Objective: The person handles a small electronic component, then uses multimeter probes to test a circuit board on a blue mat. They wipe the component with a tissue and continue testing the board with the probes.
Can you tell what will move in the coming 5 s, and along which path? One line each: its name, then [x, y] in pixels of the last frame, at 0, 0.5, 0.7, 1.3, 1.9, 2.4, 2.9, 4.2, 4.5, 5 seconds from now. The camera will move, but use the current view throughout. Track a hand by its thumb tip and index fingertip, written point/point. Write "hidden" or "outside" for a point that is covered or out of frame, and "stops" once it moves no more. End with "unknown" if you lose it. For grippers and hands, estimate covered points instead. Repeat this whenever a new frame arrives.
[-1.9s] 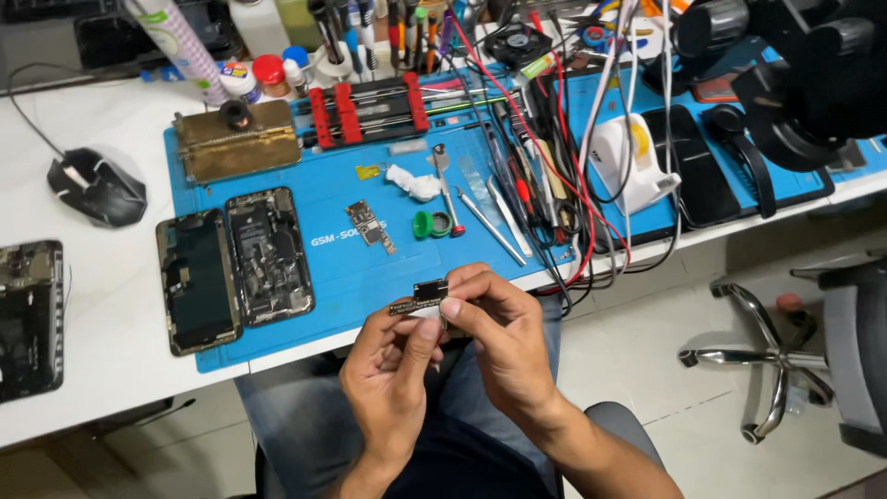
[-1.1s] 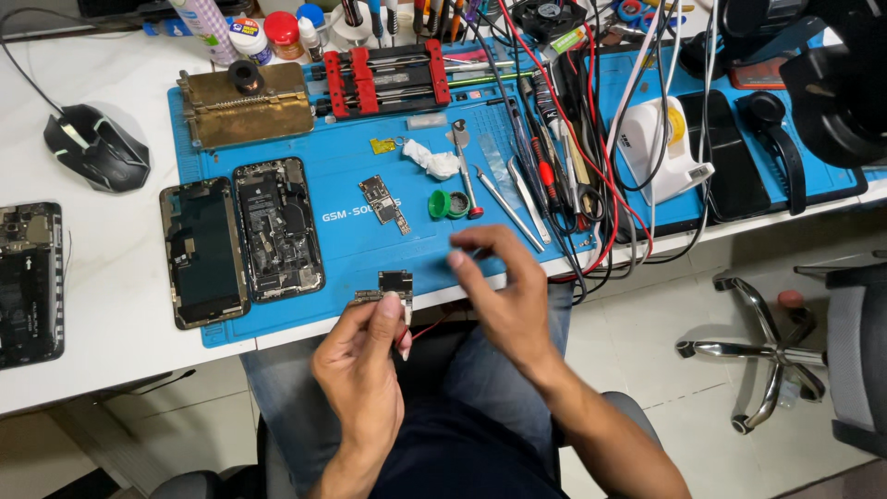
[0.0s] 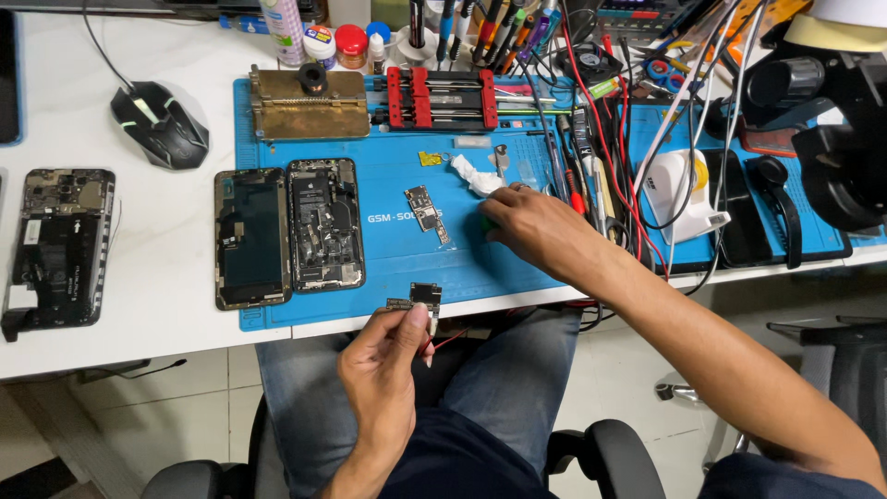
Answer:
small circuit board with red wire: [423, 297] [427, 301] [415, 305] [405, 302] [481, 321] [472, 309] [462, 263] [447, 266] stops
small green lidded jar: [486, 218] [489, 208] [389, 134] [333, 111] stops
crumpled white tissue: [477, 177] [477, 177] [477, 177] [477, 177] [477, 177] [477, 177] [468, 173] outside [473, 8] [438, 0]
black curved-tip tweezers: hidden hidden hidden hidden hidden hidden hidden [329, 139] outside hidden
left hand: [421, 313]/[430, 328] [426, 317]/[435, 330] [414, 320]/[424, 332] [403, 317]/[413, 329] [478, 337]/[484, 356] [470, 322]/[474, 340] [457, 267]/[454, 287] [321, 162]/[331, 142] outside outside
right hand: [491, 238]/[489, 220] [481, 228]/[476, 200] [378, 154]/[390, 135] [428, 212]/[436, 213] [547, 189]/[559, 181] [562, 193]/[558, 193] [485, 195]/[490, 151] outside [475, 4]/[463, 2] [431, 5]/outside

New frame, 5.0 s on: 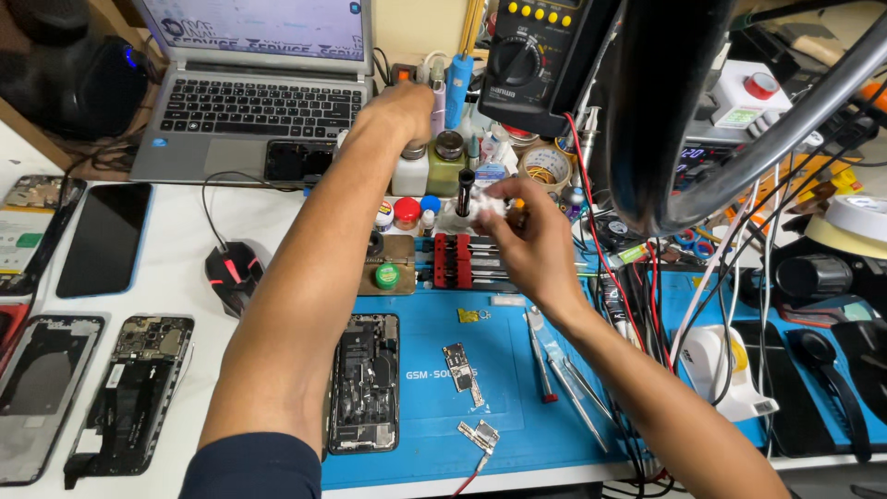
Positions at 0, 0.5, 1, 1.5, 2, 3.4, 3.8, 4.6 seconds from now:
crumpled white tissue: [486, 207] [455, 155] [430, 113] [430, 104] [435, 107] outside outside outside
left hand: [405, 135]/[418, 128] [409, 103]/[405, 96] [395, 107]/[406, 99] [393, 107]/[409, 99] [422, 106]/[413, 98] outside outside outside
right hand: [481, 212]/[488, 200] [427, 142]/[416, 103] [428, 142]/[422, 107] [428, 141]/[427, 110] [418, 142]/[428, 111] outside outside outside

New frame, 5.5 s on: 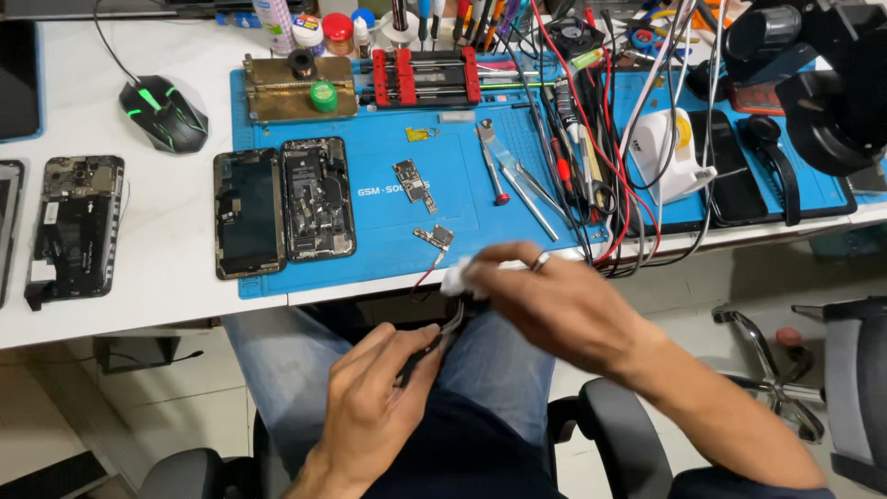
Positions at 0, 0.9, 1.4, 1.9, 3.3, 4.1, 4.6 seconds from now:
crumpled white tissue: [459, 279] [440, 297] [445, 273] [436, 262] [478, 245] [376, 328] [412, 264]
black curved-tip tweezers: [432, 345] [413, 350] [399, 355] [391, 330] [381, 331] [379, 313] [372, 322]
left hand: [440, 346]/[434, 332] [426, 352]/[417, 346] [412, 355]/[404, 350] [389, 325]/[400, 338] [374, 346]/[400, 370] [380, 332]/[394, 358] [366, 333]/[390, 338]
right hand: [503, 292]/[469, 272] [482, 311]/[460, 294] [458, 273]/[448, 280] [460, 272]/[448, 255] [488, 221]/[509, 205] [380, 311]/[392, 265] [425, 272]/[429, 249]

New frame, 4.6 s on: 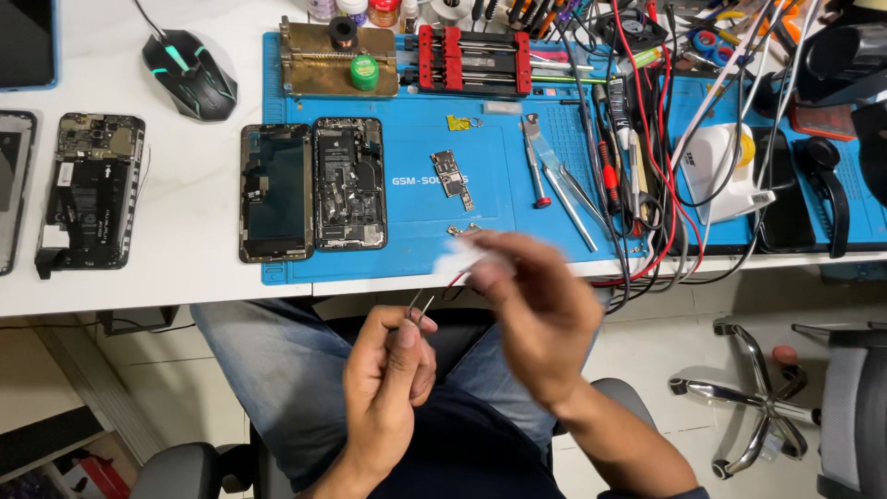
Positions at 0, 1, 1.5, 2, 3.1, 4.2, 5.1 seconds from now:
crumpled white tissue: [460, 262] [441, 325] [425, 312] [610, 137] [600, 148] stops
black curved-tip tweezers: [412, 319] [408, 366] [423, 378] [428, 355] [525, 267] [489, 265] [492, 264]
left hand: [407, 331]/[428, 337] [439, 354]/[443, 347] [418, 331]/[442, 367] [422, 326]/[444, 327] [442, 238]/[450, 219] [435, 247]/[441, 247] [432, 249]/[437, 238]
right hand: [482, 276]/[487, 251] [446, 313]/[447, 264] [436, 324]/[438, 290] [633, 141]/[644, 120] [527, 283]/[523, 261] [508, 264]/[510, 255] [509, 264]/[512, 254]

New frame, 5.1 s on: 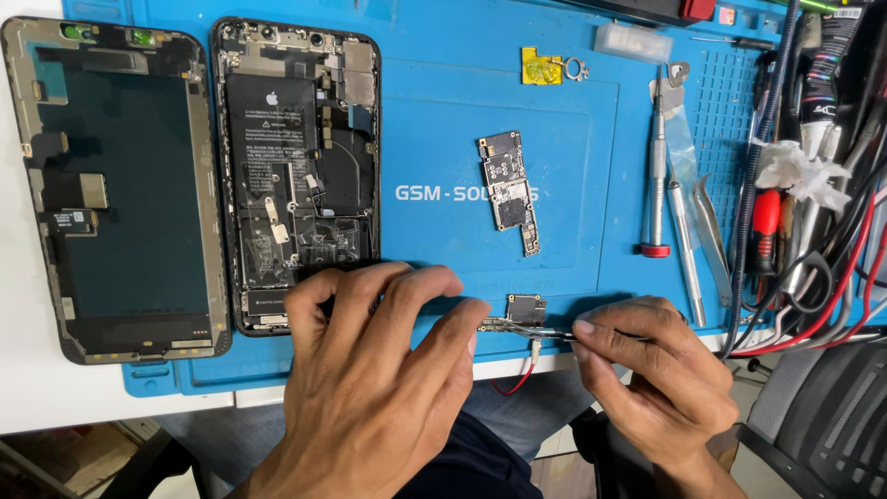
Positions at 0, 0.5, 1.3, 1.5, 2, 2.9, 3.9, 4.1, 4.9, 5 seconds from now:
right hand: [577, 340]/[587, 329] [563, 340]/[571, 333] [562, 339]/[570, 332] [561, 338]/[567, 331] [565, 346]/[566, 334] [564, 346]/[560, 325] stops

